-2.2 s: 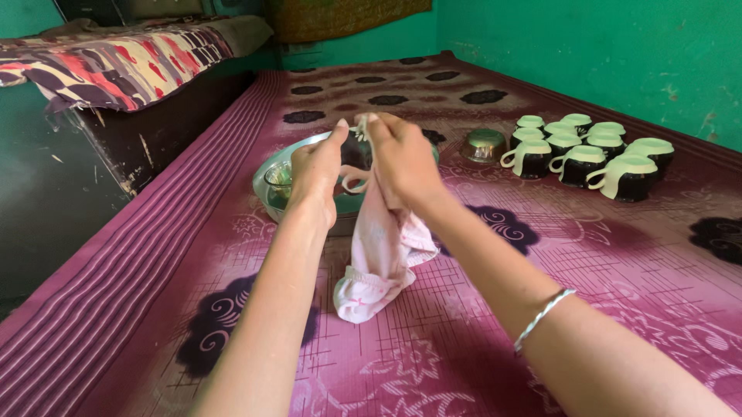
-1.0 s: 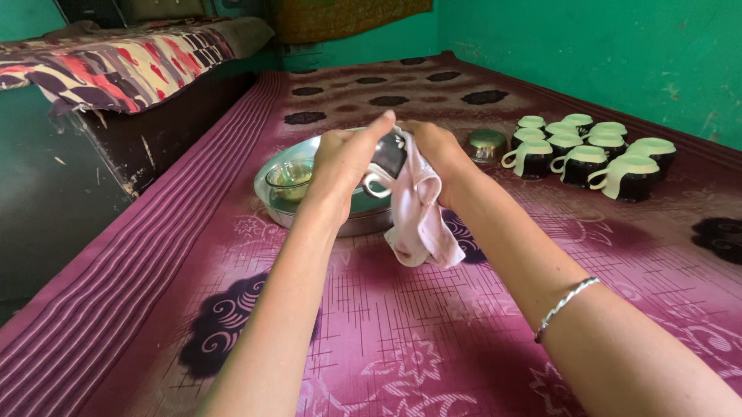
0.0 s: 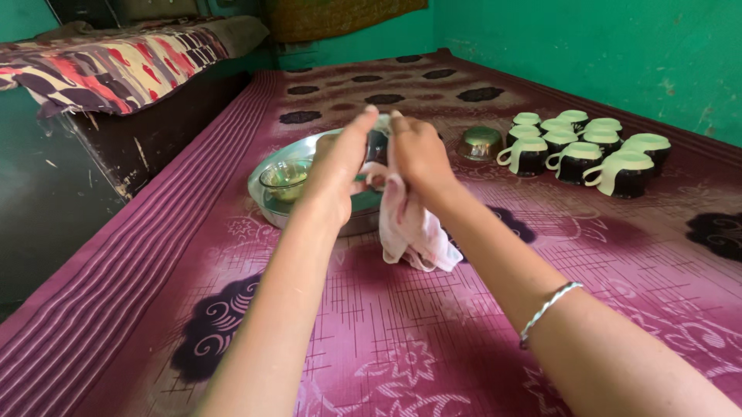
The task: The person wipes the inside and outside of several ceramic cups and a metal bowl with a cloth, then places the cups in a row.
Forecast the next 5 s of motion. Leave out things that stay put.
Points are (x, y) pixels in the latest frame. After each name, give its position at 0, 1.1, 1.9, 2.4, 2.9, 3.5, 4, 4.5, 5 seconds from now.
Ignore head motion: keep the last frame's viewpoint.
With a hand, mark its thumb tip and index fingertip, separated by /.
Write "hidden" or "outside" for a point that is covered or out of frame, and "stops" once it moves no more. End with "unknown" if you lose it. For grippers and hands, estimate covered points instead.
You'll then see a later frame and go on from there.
black and white ceramic cup with flower print: (374, 147) (350, 149) hidden hidden (361, 167) (306, 159) (317, 151) (300, 165) (296, 163)
pale pink cloth: (409, 222) (400, 239) (396, 206) (384, 219) (398, 220) (401, 238) (395, 242) (382, 237) (377, 241)
left hand: (369, 111)/(380, 137) (345, 98)/(356, 129) (380, 125)/(385, 146) (357, 114)/(365, 126) (369, 115)/(380, 132) (278, 155)/(289, 154) (308, 134)/(325, 126) (283, 138)/(305, 121) (287, 147)/(309, 125)
right hand: (397, 116)/(388, 131) (365, 139)/(364, 122) (398, 110)/(388, 146) (372, 123)/(369, 118) (391, 108)/(389, 123) (366, 182)/(355, 175) (329, 131)/(313, 102) (328, 163)/(296, 122) (313, 148)/(290, 120)

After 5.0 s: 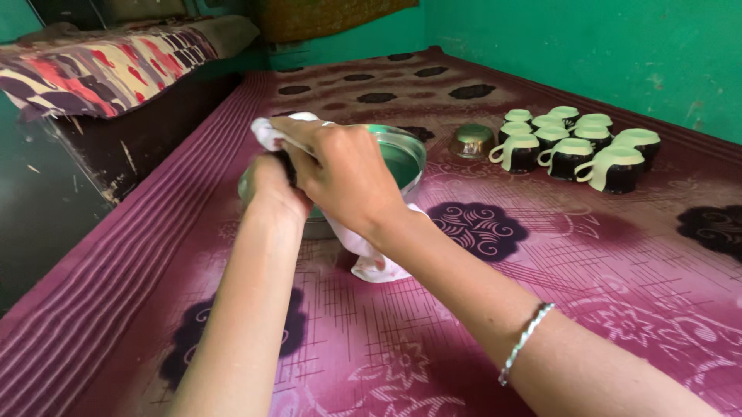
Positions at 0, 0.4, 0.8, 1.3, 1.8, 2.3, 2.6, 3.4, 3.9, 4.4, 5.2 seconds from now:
black and white ceramic cup with flower print: (285, 163) (290, 139) (293, 123) (363, 124) (324, 132) (345, 100) (311, 117) (261, 109) (346, 116) (277, 112) (274, 109)
pale pink cloth: (366, 241) (363, 229) (365, 197) (384, 209) (375, 223) (378, 205) (364, 221) (344, 218) (387, 206) (354, 212) (361, 211)
left hand: (275, 147)/(297, 124) (264, 125)/(286, 125) (263, 96)/(290, 112) (352, 81)/(340, 122) (310, 99)/(314, 112) (317, 83)/(322, 103) (294, 65)/(327, 68) (259, 67)/(291, 91) (325, 73)/(362, 98) (231, 76)/(296, 82) (223, 69)/(280, 92)
right hand: (298, 148)/(274, 119) (314, 133)/(303, 103) (331, 86)/(333, 71) (377, 117)/(354, 133) (328, 113)/(316, 88) (369, 68)/(355, 79) (314, 94)/(319, 65) (298, 114)/(288, 82) (363, 83)/(360, 80) (310, 119)/(303, 85) (314, 152)/(315, 135)

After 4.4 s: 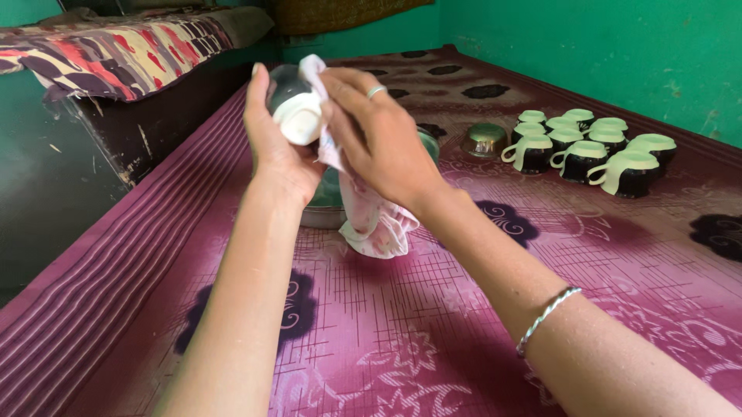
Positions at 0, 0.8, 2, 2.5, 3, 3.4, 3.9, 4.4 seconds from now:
black and white ceramic cup with flower print: (294, 104) (292, 102) (316, 118) (324, 114) (325, 126) stops
pale pink cloth: (369, 206) (374, 206) (374, 196) (374, 190) (376, 197) stops
left hand: (252, 67)/(314, 76) (245, 59)/(297, 85) (300, 77)/(325, 108) (310, 74)/(334, 103) (311, 87)/(339, 115) stops
right hand: (330, 111)/(323, 78) (330, 146)/(332, 129) (338, 111)/(343, 123) (357, 107)/(352, 110) (354, 115)/(350, 122) stops

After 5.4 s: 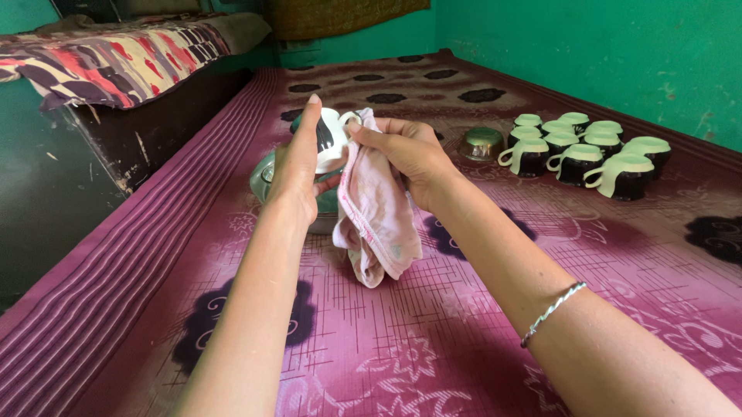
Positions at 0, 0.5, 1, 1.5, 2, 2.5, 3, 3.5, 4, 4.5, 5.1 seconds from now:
black and white ceramic cup with flower print: (327, 139) (324, 142) (308, 135) (322, 136) (334, 127) (321, 149) (336, 136) (316, 138) (300, 142) stops
pale pink cloth: (374, 203) (380, 196) (378, 199) (385, 186) (395, 214) (380, 227) (394, 211) (379, 224) (363, 224) stops
left hand: (315, 100)/(337, 127) (322, 99)/(342, 118) (323, 103)/(325, 125) (322, 97)/(317, 129) (370, 107)/(322, 99) (328, 116)/(302, 145) (367, 113)/(342, 129) (333, 107)/(313, 121) (302, 107)/(288, 134) (302, 108)/(290, 134) (304, 111)/(302, 131)
right hand: (353, 128)/(352, 134) (343, 120)/(334, 113) (343, 122)/(340, 129) (361, 101)/(366, 80) (375, 122)/(370, 118) (355, 147)/(349, 146) (375, 126)/(374, 125) (356, 144)/(353, 139) (339, 154)/(335, 156) (337, 147)/(318, 131) (336, 151)/(318, 133)

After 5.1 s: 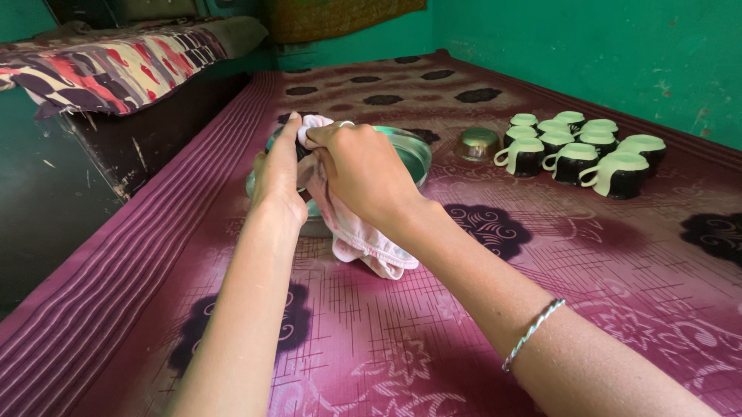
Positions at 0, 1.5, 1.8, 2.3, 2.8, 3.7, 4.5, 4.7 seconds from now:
black and white ceramic cup with flower print: (292, 147) (291, 143) (296, 125) (300, 126) (296, 129) (317, 155) (326, 141) (306, 150)
pale pink cloth: (356, 228) (361, 215) (352, 174) (362, 192) (359, 198) (376, 200) (384, 205) (362, 227)
left hand: (295, 114)/(295, 134) (287, 109)/(301, 124) (273, 93)/(307, 113) (298, 85)/(328, 100) (284, 87)/(313, 119) (305, 107)/(337, 124) (338, 116)/(333, 137) (312, 124)/(338, 127)
right hand: (328, 153)/(309, 136) (318, 133)/(311, 119) (351, 80)/(337, 75) (332, 101)/(330, 92) (317, 112)/(331, 102) (331, 143)/(328, 119) (364, 97)/(356, 100) (306, 130)/(309, 108)

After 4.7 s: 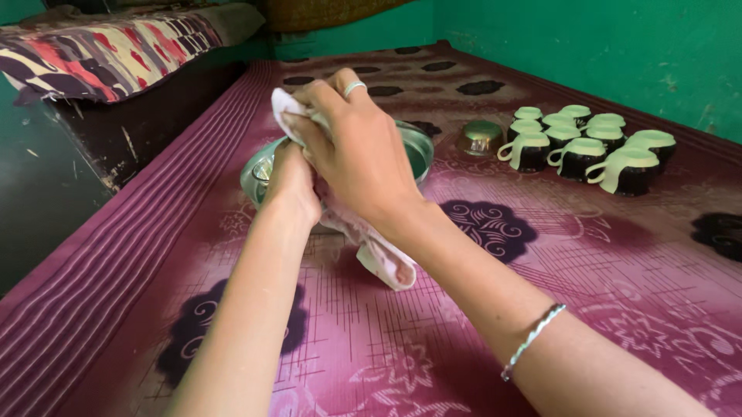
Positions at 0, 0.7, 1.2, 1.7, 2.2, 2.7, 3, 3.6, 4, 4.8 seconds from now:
black and white ceramic cup with flower print: (304, 145) (336, 144) (364, 137) (302, 143) (348, 140) (346, 126) (341, 139) (327, 125) (342, 150) (315, 137)
pale pink cloth: (363, 226) (398, 197) (405, 210) (403, 227) (399, 215) (399, 199) (399, 202) (396, 209) (393, 206) (399, 203)
left hand: (311, 118)/(337, 121) (313, 107)/(338, 132) (340, 107)/(357, 117) (273, 128)/(323, 122) (308, 91)/(350, 111) (327, 90)/(359, 118) (331, 98)/(359, 124) (304, 95)/(326, 117) (323, 115)/(357, 138) (293, 107)/(322, 134)
right hand: (303, 123)/(307, 100) (396, 96)/(386, 108) (391, 93)/(381, 104) (311, 147)/(317, 131) (384, 132)/(375, 134) (377, 95)/(364, 85) (363, 104)/(355, 77) (362, 150)/(362, 163) (360, 89)/(357, 82) (370, 124)/(369, 116)

